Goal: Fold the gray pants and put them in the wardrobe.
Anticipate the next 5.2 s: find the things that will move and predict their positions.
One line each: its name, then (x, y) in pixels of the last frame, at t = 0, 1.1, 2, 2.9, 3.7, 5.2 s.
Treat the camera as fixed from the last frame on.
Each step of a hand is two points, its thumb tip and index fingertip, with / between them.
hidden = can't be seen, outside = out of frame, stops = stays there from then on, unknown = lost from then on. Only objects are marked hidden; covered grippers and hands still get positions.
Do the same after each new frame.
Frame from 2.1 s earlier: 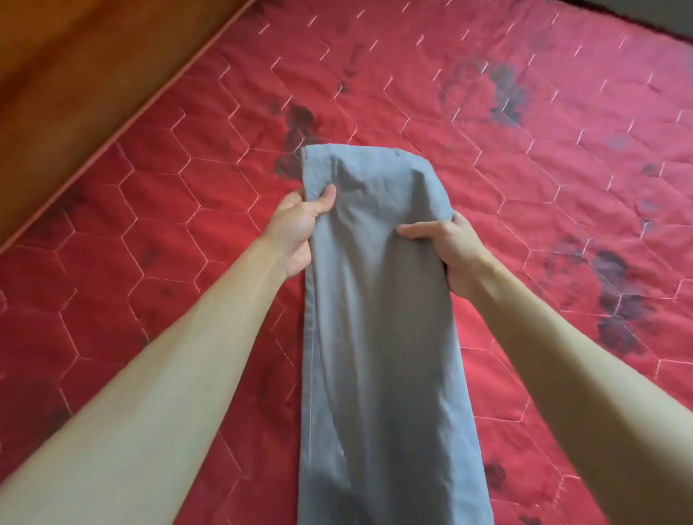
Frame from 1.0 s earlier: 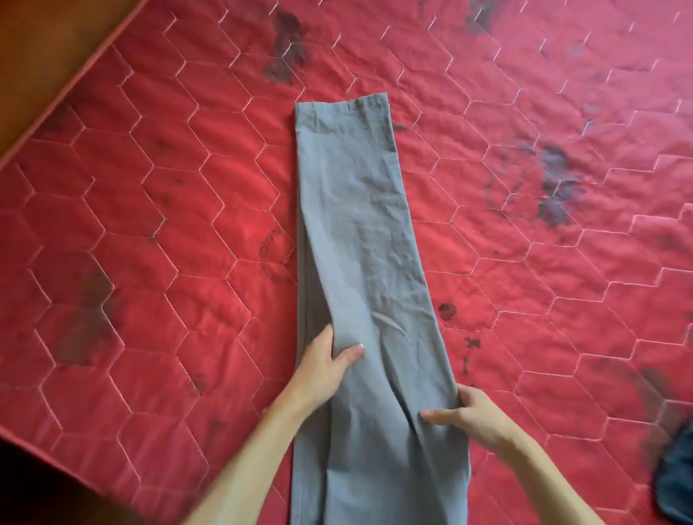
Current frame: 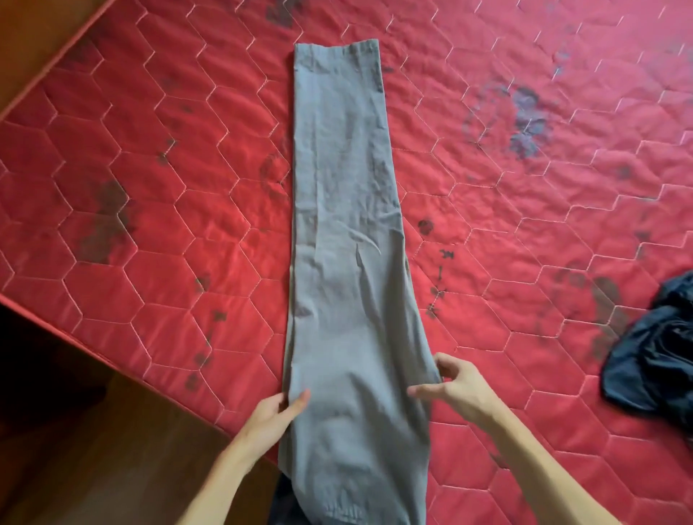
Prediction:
gray pants: (352, 281) (353, 301) (349, 359) (345, 355) (351, 342) (350, 373)
left hand: (315, 390)/(313, 385) (319, 497)/(304, 494) outside (296, 501)/(301, 486) (307, 447)/(297, 418) (258, 488)/(275, 470)
right hand: (414, 399)/(418, 380) (401, 448)/(408, 457) outside (420, 510)/(404, 494) (404, 442)/(422, 465) (426, 495)/(444, 473)

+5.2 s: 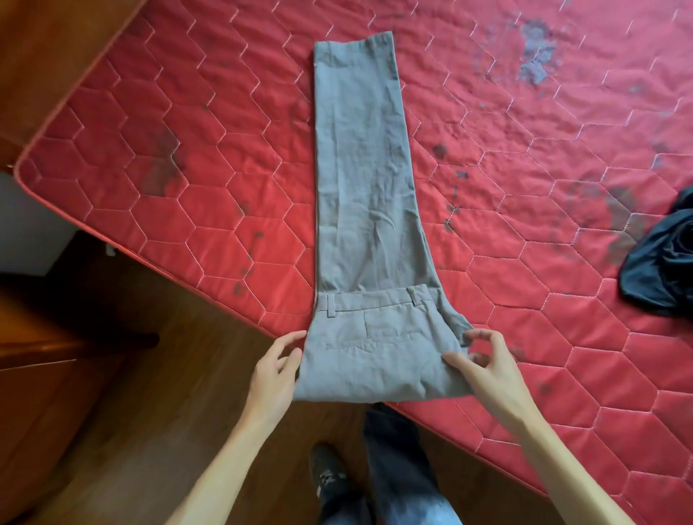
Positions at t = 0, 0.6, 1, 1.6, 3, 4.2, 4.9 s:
gray pants: (374, 254) (371, 198) (370, 189) (367, 195) (366, 156) (363, 161) (380, 119)
left hand: (299, 352)/(312, 337) (320, 233)/(320, 230) (356, 229)/(346, 202) (355, 236)/(322, 208) (337, 164)/(315, 143) (293, 141)/(305, 141) (375, 115)/(374, 95)
right hand: (445, 352)/(461, 335) (429, 214)/(422, 212) (393, 231)/(382, 207) (411, 240)/(435, 218) (401, 163)/(410, 150) (441, 186)/(440, 183) (384, 102)/(389, 83)

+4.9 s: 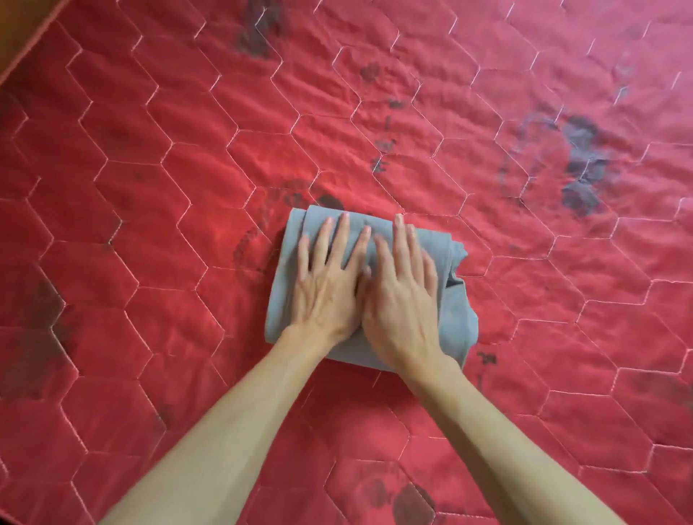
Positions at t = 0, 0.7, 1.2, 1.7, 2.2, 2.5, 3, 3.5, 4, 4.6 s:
gray pants: (370, 287) (373, 293) (348, 380) hidden hidden hidden hidden hidden hidden hidden
left hand: (362, 274)/(360, 235) (330, 269)/(281, 237) (311, 379)/(305, 365) unknown
right hand: (377, 275)/(384, 236) (425, 298)/(465, 267) (408, 363)/(416, 355) unknown

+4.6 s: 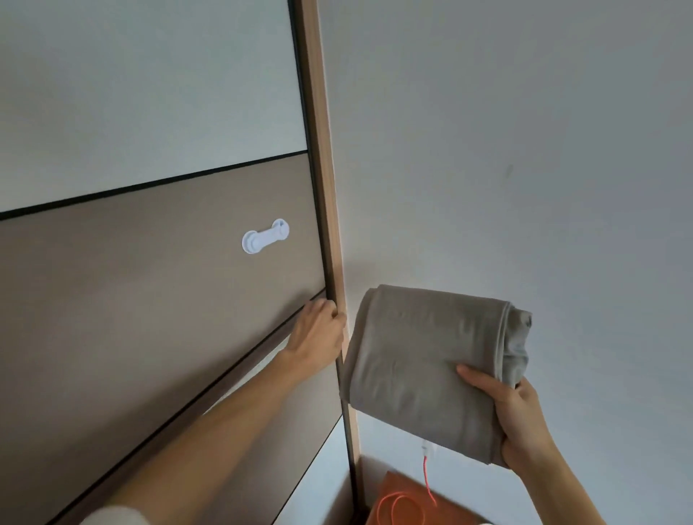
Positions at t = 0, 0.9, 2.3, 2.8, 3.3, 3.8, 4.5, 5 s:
gray pants: (433, 370) (410, 337) (245, 420) outside outside outside outside outside
sliding wardrobe door: (168, 292) (169, 267) hidden hidden hidden hidden hidden hidden
left hand: (339, 328)/(338, 324) (322, 307)/(314, 298) unknown
right hand: (457, 372)/(463, 360) (427, 337)/(433, 330) (263, 405)/(278, 395) outside/(155, 496) outside outside outside outside

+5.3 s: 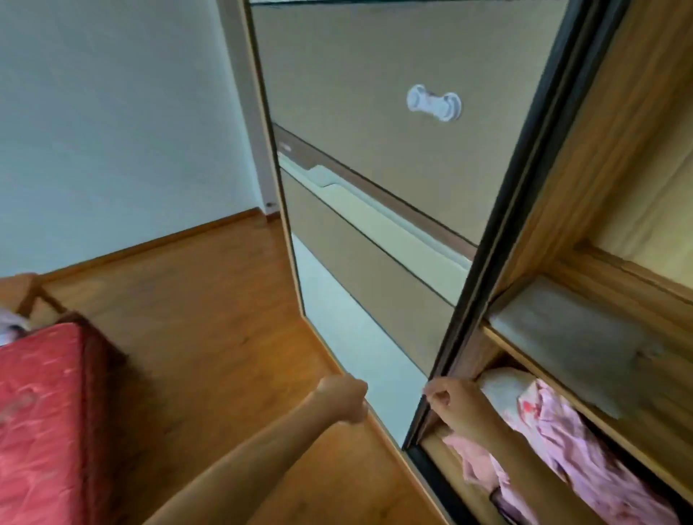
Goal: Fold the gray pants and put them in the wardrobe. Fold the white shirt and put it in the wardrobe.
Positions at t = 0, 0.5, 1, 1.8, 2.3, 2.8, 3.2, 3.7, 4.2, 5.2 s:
white shirt: (9, 325) (9, 325) (9, 325) (9, 325) (9, 325) (9, 325) (9, 325) outside outside outside
left hand: (362, 405)/(355, 395) outside/(138, 519) outside outside outside outside outside outside outside outside
right hand: (434, 401)/(421, 398) (199, 471)/(196, 473) (21, 506)/(17, 514) outside outside outside outside outside outside outside

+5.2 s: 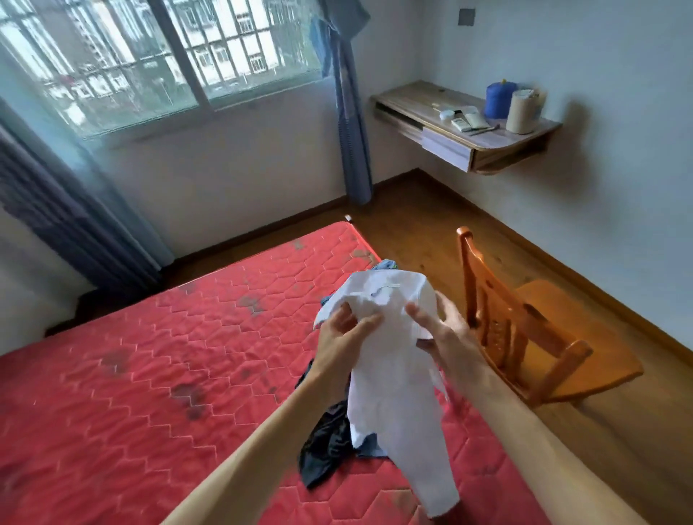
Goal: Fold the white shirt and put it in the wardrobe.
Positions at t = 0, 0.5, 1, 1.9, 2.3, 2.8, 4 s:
white shirt: (392, 363) (283, 424) (230, 481) outside outside outside outside
left hand: (379, 319)/(379, 308) (146, 419)/(175, 412) (72, 477)/(83, 471) outside outside unknown
right hand: (408, 305)/(413, 287) (195, 388)/(213, 304) (84, 495)/(121, 375) (113, 473)/(131, 478) outside outside (138, 442)/(146, 455)

